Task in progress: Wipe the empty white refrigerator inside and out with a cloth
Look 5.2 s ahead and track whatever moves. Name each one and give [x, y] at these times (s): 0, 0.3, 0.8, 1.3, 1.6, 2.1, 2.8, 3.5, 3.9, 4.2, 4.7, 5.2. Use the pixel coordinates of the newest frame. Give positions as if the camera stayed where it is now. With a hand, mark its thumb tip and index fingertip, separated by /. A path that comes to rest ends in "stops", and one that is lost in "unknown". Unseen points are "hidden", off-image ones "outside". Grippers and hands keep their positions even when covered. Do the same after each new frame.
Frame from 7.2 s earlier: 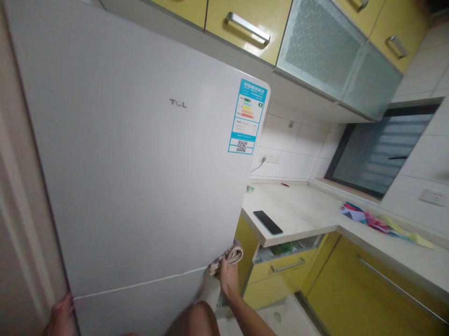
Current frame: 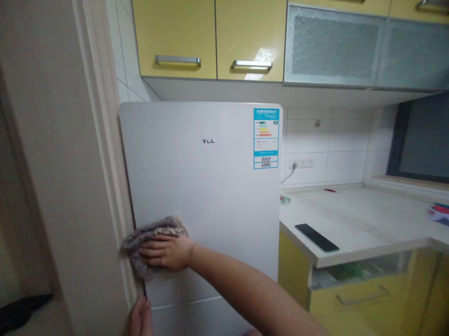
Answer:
grey patterned cloth: [154, 245] [167, 249] [149, 189] [179, 97] [210, 152] [174, 272] [195, 177] [155, 264] [159, 223] [197, 133] [239, 230] [155, 209]
left hand: [147, 300]/[143, 289] [189, 266]/[167, 248] [171, 196]/[153, 177] [208, 99]/[187, 90] [231, 166]/[219, 157] [179, 276]/[181, 272] [214, 191]/[213, 166] [176, 268]/[155, 254] [182, 218]/[156, 207] [221, 144]/[209, 121] [240, 245]/[254, 225] [173, 221]/[170, 200]
right hand: [158, 258]/[144, 261] [181, 249]/[172, 243] [263, 106]/[267, 104] [266, 104]/[269, 103] [267, 104]/[270, 102] [265, 103]/[269, 103] [259, 144]/[266, 122] [253, 185]/[256, 166] [253, 184]/[256, 165] [255, 187]/[258, 168] [262, 256]/[251, 244] [264, 231]/[257, 215]

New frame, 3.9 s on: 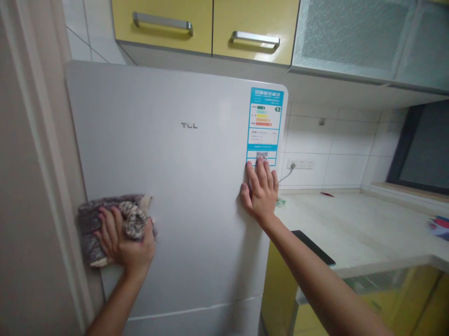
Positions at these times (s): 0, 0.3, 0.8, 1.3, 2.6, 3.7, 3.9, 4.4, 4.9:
grey patterned cloth: [116, 227] [173, 111] [223, 237] [116, 207] [107, 232] [159, 306] [119, 305] [247, 207] [225, 275]
left hand: [152, 219]/[113, 206] [205, 130]/[189, 96] [223, 254]/[241, 232] [142, 222]/[137, 196] [141, 228]/[110, 209] outside/[180, 305] [103, 332]/[133, 293] [248, 228]/[264, 202] [215, 293]/[236, 281]
right hand: [244, 184]/[249, 161] [246, 187]/[251, 164] [247, 267]/[236, 252] [253, 239]/[246, 221] [250, 238]/[257, 222] [265, 272]/[262, 250] [260, 269]/[266, 248] [262, 272]/[265, 254] [273, 273]/[271, 259]

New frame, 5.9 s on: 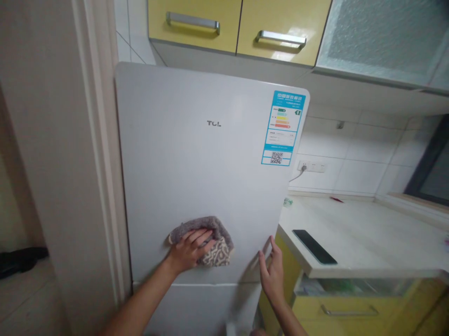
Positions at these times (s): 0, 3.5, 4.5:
grey patterned cloth: [203, 240] outside [293, 335]
left hand: [203, 248]/[214, 242] outside/[292, 320] outside/[281, 305]
right hand: [261, 252]/[269, 238] outside [278, 313]/[271, 303]

